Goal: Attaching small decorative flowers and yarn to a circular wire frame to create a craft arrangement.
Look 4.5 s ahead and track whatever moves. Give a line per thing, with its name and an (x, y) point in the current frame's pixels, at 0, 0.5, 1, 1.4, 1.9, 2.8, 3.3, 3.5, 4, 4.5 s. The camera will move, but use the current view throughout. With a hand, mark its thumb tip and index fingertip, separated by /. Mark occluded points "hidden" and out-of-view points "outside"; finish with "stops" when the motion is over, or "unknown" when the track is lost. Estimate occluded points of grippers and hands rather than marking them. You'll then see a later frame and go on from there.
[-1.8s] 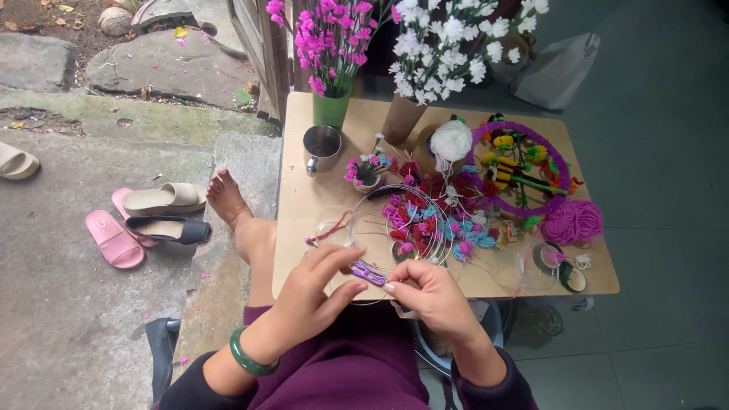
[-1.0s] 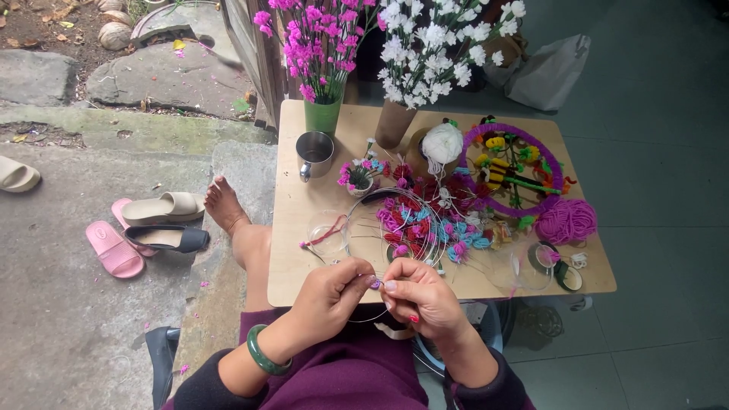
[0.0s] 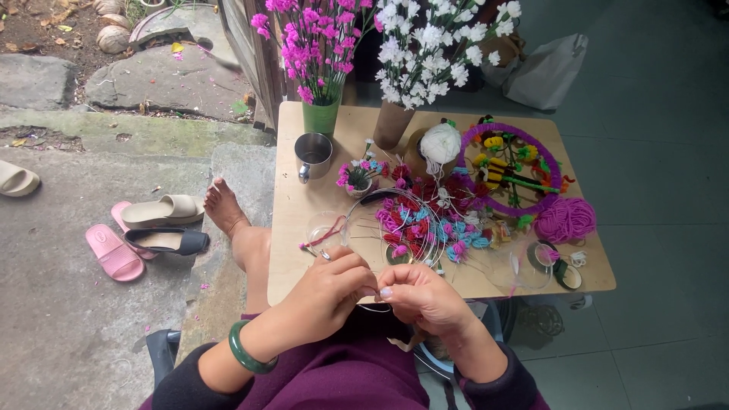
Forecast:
small thin wire ring: (374, 298) (384, 309) (379, 313) (385, 292) (381, 306) (393, 309) (406, 310) (384, 307) stops
brown tape strip: (407, 341) (410, 350) (396, 318) (393, 302) (391, 286) (393, 301) (409, 297) (404, 278) (396, 282) (391, 286)
left hand: (363, 286)/(372, 292) (374, 298)/(387, 298) (376, 288)/(372, 290) (383, 276)/(374, 280) (382, 278)/(376, 286) (386, 308)/(378, 305) (374, 304)/(383, 298) (373, 296)/(378, 297) (385, 283)/(376, 293) (380, 281)/(374, 293)
right hand: (381, 291)/(384, 298) (389, 305)/(394, 312) (405, 272)/(400, 251) (384, 291)/(401, 260) (394, 286)/(399, 289) (401, 290)/(400, 298) (431, 286)/(420, 258) (484, 248)/(464, 231) (382, 288)/(407, 289) (393, 290)/(394, 288)

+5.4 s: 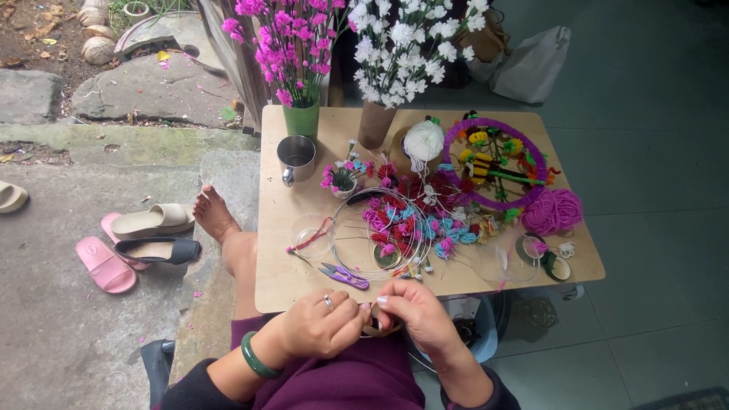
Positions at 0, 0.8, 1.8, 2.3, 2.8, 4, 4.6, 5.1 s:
small thin wire ring: (379, 321) (370, 325) (373, 305) (362, 299) (344, 297) hidden (369, 301) (354, 296)
brown tape strip: (377, 326) (377, 329) (383, 281) (373, 287) (369, 283) hidden hidden (364, 289)
left hand: (368, 316)/(359, 317) (359, 310)/(358, 308) (367, 279)/(354, 289) (360, 277)/(359, 279) (340, 275)/(339, 275) (368, 331)/(375, 321) (360, 286)/(351, 299) (347, 283)/(348, 270)
right hand: (379, 299)/(380, 309) (395, 321)/(375, 291) (374, 295)/(393, 302) (371, 278)/(371, 281) (386, 293)/(381, 276) (364, 335)/(377, 343) (362, 294)/(376, 300) (365, 293)/(367, 285)

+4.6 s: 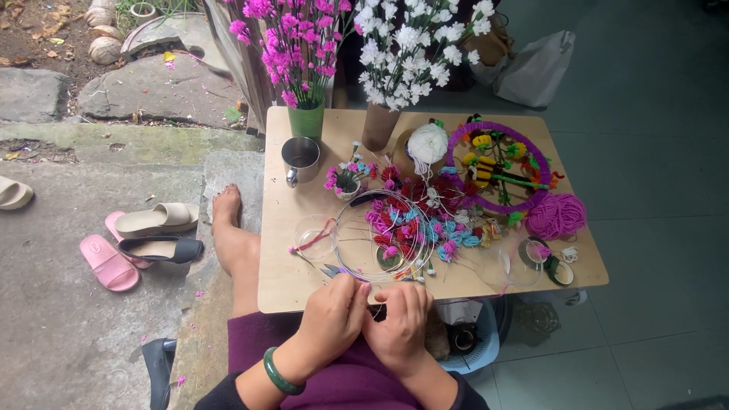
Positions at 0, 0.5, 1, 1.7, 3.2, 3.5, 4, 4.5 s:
small thin wire ring: (371, 302) (357, 297) (354, 311) (376, 318) (358, 288) (357, 285) (361, 288) (380, 280)
brown tape strip: hidden (364, 290) (365, 326) (375, 306) (447, 233) (451, 222) (441, 227) (441, 227)
left hand: (363, 287)/(353, 300) (350, 284)/(351, 271) (353, 298)/(354, 294) (364, 313)/(369, 313) (360, 252)/(361, 253) (356, 252)/(356, 253) (362, 258)/(361, 259) (360, 264)/(360, 271)
right hand: (365, 295)/(379, 301) (368, 294)/(370, 286) (387, 289)/(380, 289) (383, 290)/(384, 298) (438, 235)/(445, 224) (444, 214)/(456, 207) (455, 200)/(454, 197) (394, 267)/(392, 266)

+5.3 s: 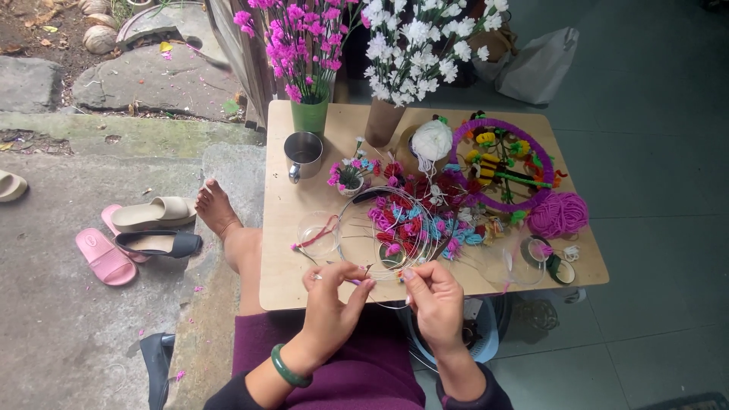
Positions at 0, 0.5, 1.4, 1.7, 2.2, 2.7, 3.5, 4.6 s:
left hand: (368, 282)/(356, 269) (352, 266)/(357, 269) (370, 267)/(364, 273) (357, 263)/(364, 261) (369, 281)/(375, 294) (369, 279)/(357, 260) (371, 290)/(374, 299) (361, 275)/(368, 272)
right hand: (406, 272)/(406, 280) (388, 289)/(387, 288) (401, 286)/(399, 293) (392, 284)/(391, 293) (400, 275)/(395, 276) (403, 273)/(397, 272) (400, 280)/(396, 273) (397, 293)/(394, 283)

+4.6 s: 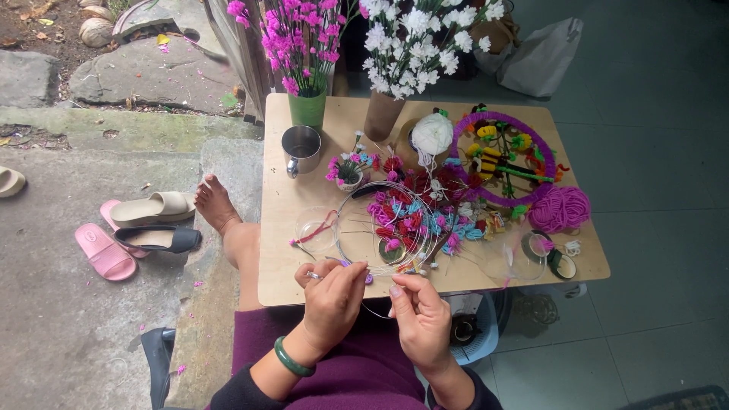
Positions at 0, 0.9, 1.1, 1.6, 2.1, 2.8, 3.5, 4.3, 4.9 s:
small thin wire ring: (383, 295) (383, 293) (381, 293) (383, 297) (387, 301) (391, 292) (385, 290) (352, 283) (321, 233)
left hand: (359, 270)/(366, 268) (361, 270)/(363, 270) (358, 272)/(367, 272) (372, 282)/(365, 270) (371, 281)/(375, 306) (372, 279)/(370, 283) (364, 280)/(368, 288) (326, 260)/(339, 264) (303, 223)/(308, 216)
right hand: (395, 289)/(393, 279) (399, 284)/(395, 275) (398, 285)/(393, 273) (400, 283)/(396, 274) (403, 275)/(397, 274) (413, 282)/(414, 272) (403, 271)/(397, 266) (375, 260)/(368, 269) (346, 226)/(346, 219)

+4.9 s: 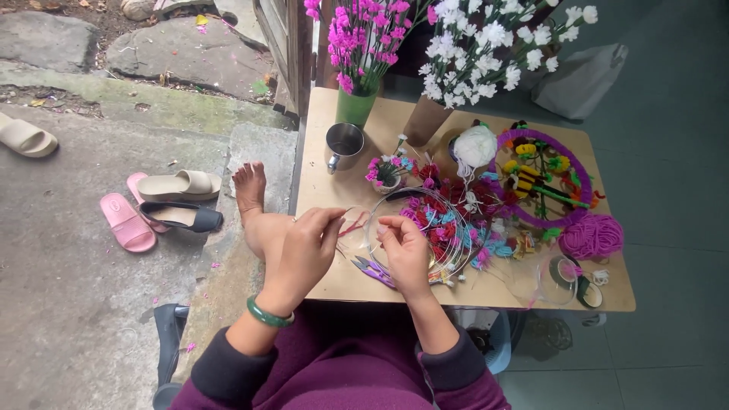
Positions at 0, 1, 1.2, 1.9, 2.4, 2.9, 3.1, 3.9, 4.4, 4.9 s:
small thin wire ring: (357, 230) (356, 226) (355, 226) (356, 226) (354, 229) (355, 228) (356, 229) (363, 235) (361, 243) (362, 245)
left hand: (342, 219)/(348, 212) (336, 221)/(341, 212) (335, 221)/(340, 212) (351, 237)/(345, 206) (361, 257)/(338, 201) (364, 257)/(350, 204) (366, 257)/(352, 202) (368, 262)/(349, 196) (347, 227)/(336, 235) (346, 231)/(338, 240)

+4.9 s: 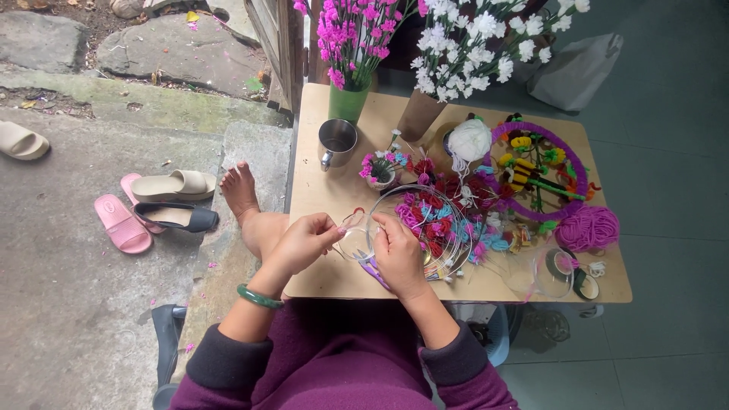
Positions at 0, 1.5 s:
left hand: (341, 232)/(334, 240) (344, 216)/(350, 215)

